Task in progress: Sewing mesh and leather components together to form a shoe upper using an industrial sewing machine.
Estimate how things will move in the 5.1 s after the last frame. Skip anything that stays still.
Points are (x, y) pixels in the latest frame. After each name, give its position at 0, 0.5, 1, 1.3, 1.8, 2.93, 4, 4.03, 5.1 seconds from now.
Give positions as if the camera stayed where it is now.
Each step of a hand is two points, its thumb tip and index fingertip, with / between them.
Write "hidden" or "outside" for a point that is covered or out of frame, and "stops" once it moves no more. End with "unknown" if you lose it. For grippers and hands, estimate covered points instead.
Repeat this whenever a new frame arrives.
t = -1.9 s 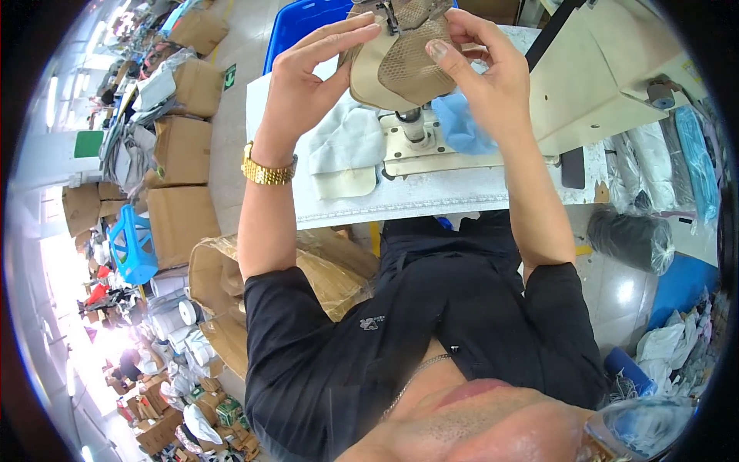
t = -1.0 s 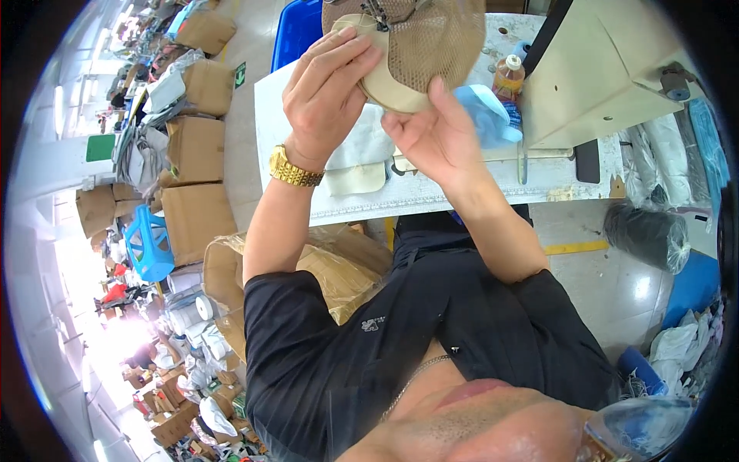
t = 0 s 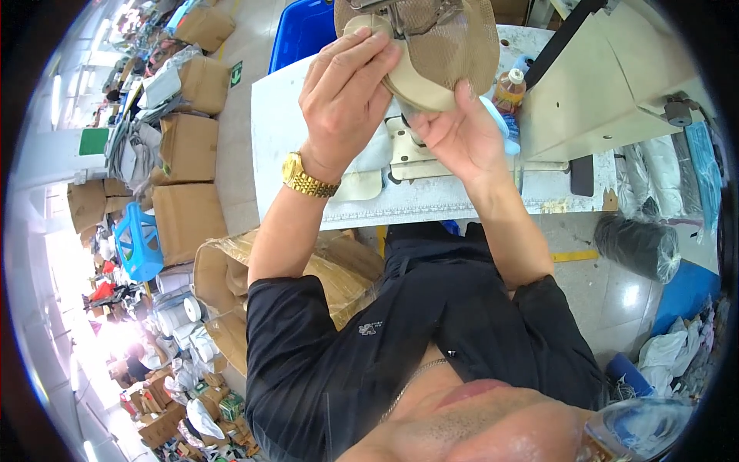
tan mesh piece with beige leather trim: (423, 49) (425, 45) (425, 43) (428, 38) (433, 39) (468, 69) (468, 86) stops
left hand: (383, 65)/(397, 50) (391, 72)/(402, 59) (390, 80)/(405, 67) (389, 71)/(401, 58) (392, 76)/(408, 60) (390, 65)/(400, 49) (387, 66)/(394, 45) (388, 66)/(394, 45) (381, 58)/(405, 42)
right hand: (467, 80)/(436, 63) (470, 78)/(437, 59) (468, 72)/(439, 56) (465, 66)/(437, 51) (485, 65)/(461, 53) (496, 131)/(464, 103) (454, 155)/(415, 135) (467, 159)/(430, 141) (513, 123)/(510, 95)

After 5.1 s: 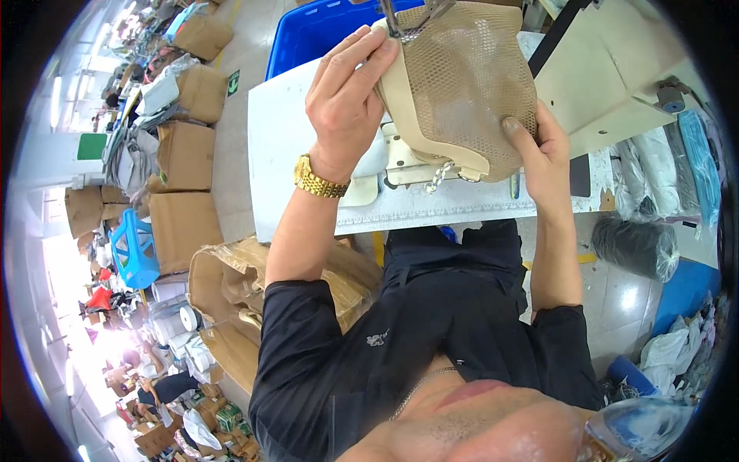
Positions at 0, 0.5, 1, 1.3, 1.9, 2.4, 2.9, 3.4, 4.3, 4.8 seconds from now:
tan mesh piece with beige leather trim: (460, 90) (458, 85) (458, 81) (455, 77) (457, 70) (453, 63) (450, 85) (440, 99) (422, 106) (404, 111)
left hand: (374, 59)/(398, 43) (379, 57)/(397, 44) (373, 62)/(394, 45) (381, 58)/(396, 43) (382, 63)/(398, 46) (383, 61)/(395, 43) (400, 74)/(404, 60) (387, 64)/(397, 45) (388, 60)/(366, 52) (370, 46)/(368, 40)
right hand: (507, 122)/(503, 95) (508, 114)/(502, 88) (509, 104)/(503, 76) (505, 92)/(496, 69) (505, 79)/(495, 57) (492, 54)/(484, 13) (434, 70)/(425, 43) (438, 61)/(422, 34) (430, 72)/(423, 42) (420, 89)/(421, 53)

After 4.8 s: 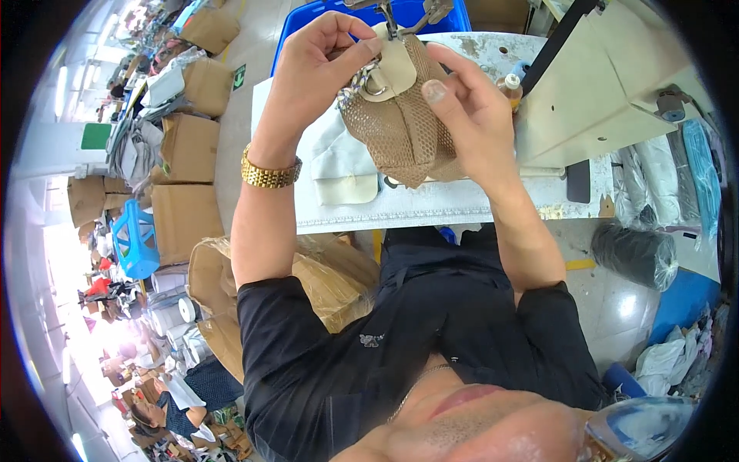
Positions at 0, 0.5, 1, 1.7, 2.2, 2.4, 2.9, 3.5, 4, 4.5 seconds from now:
tan mesh piece with beige leather trim: (403, 112) (387, 112) (390, 110) (383, 108) (388, 107) (390, 104) (396, 101) (410, 88) (394, 83) (394, 81)
left hand: (371, 48)/(369, 41) (380, 70)/(361, 43) (379, 58)/(368, 26) (386, 49)/(366, 27) (383, 41)/(370, 20) (376, 41)/(358, 27) (377, 42)/(373, 22) (372, 43)/(354, 36) (379, 53)/(360, 48) (383, 54)/(368, 47)
right hand: (419, 91)/(422, 55) (396, 99)/(410, 53) (418, 45)/(418, 29) (393, 99)/(404, 43) (400, 87)/(408, 33) (404, 80)/(411, 28) (408, 81)/(400, 72) (429, 58)/(415, 45) (424, 67)/(418, 60) (409, 52)/(415, 42)

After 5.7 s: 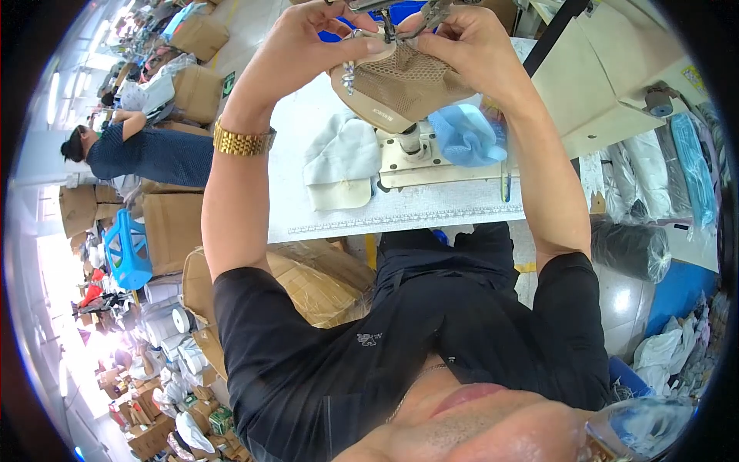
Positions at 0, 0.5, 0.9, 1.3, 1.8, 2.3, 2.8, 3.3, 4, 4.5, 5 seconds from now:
tan mesh piece with beige leather trim: (397, 79) (404, 72) (400, 64) (395, 57) (397, 56) (409, 61) (409, 53) (415, 49) (441, 55) (453, 69) (462, 77)
left hand: (382, 40)/(370, 29) (369, 47)/(363, 32) (385, 48)/(365, 43) (380, 65)/(361, 54) (371, 95)/(390, 75) (372, 87)/(389, 68) (381, 87)/(395, 69) (384, 78)/(394, 63) (381, 79)/(393, 63) (374, 71)/(384, 52) (381, 79)/(387, 60)
right hand: (415, 39)/(410, 34) (434, 28)/(432, 23) (428, 34)/(435, 12) (426, 22)/(429, 7) (446, 92)/(404, 79) (455, 105)/(414, 85) (456, 97)/(416, 80) (456, 87)/(418, 72) (468, 95)/(436, 81) (451, 113)/(416, 93) (477, 132)/(450, 102)

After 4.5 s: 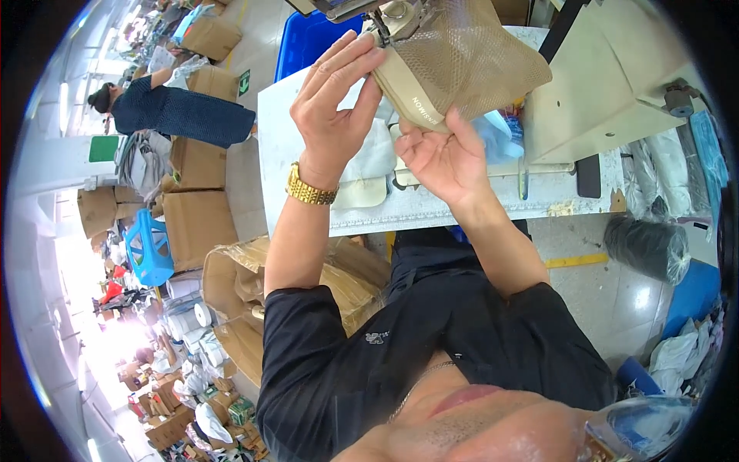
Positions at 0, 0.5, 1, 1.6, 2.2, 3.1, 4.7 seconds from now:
tan mesh piece with beige leather trim: (457, 65) (467, 73) (466, 87) (464, 81) (465, 78) (460, 91) (454, 75)
left hand: (376, 72)/(382, 52) (383, 80)/(386, 61) (376, 72)/(382, 50) (379, 75)/(385, 54) (375, 76)/(391, 60) (384, 86)/(397, 73) (386, 81)/(396, 66)
right hand: (458, 111)/(421, 91) (486, 129)/(458, 99) (445, 168)/(423, 132) (439, 152)/(420, 126) (435, 134)/(421, 112) (485, 122)/(505, 71) (473, 102)/(472, 67)

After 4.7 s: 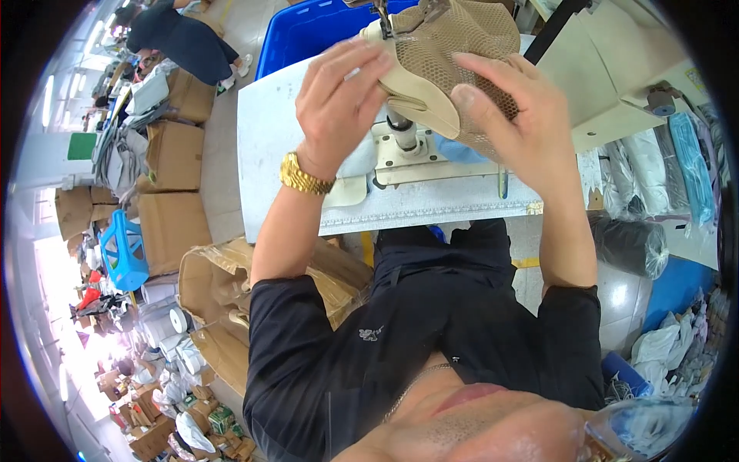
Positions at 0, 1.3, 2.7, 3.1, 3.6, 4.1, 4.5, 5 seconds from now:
tan mesh piece with beige leather trim: (448, 72) (433, 104) (379, 116) (382, 112) (377, 104) (372, 104) (376, 102) (397, 95)
left hand: (378, 75)/(391, 60) (383, 67)/(393, 55) (379, 51)/(368, 34) (382, 54)/(372, 30) (347, 54)/(345, 23) (366, 37)/(369, 1) (342, 50)/(344, 10) (353, 40)/(348, 35)
right hand: (466, 98)/(466, 65) (435, 70)/(426, 44) (397, 87)/(399, 37) (404, 75)/(404, 25) (394, 64)/(391, 21) (388, 77)/(394, 25) (396, 70)/(391, 23) (419, 54)/(412, 31)

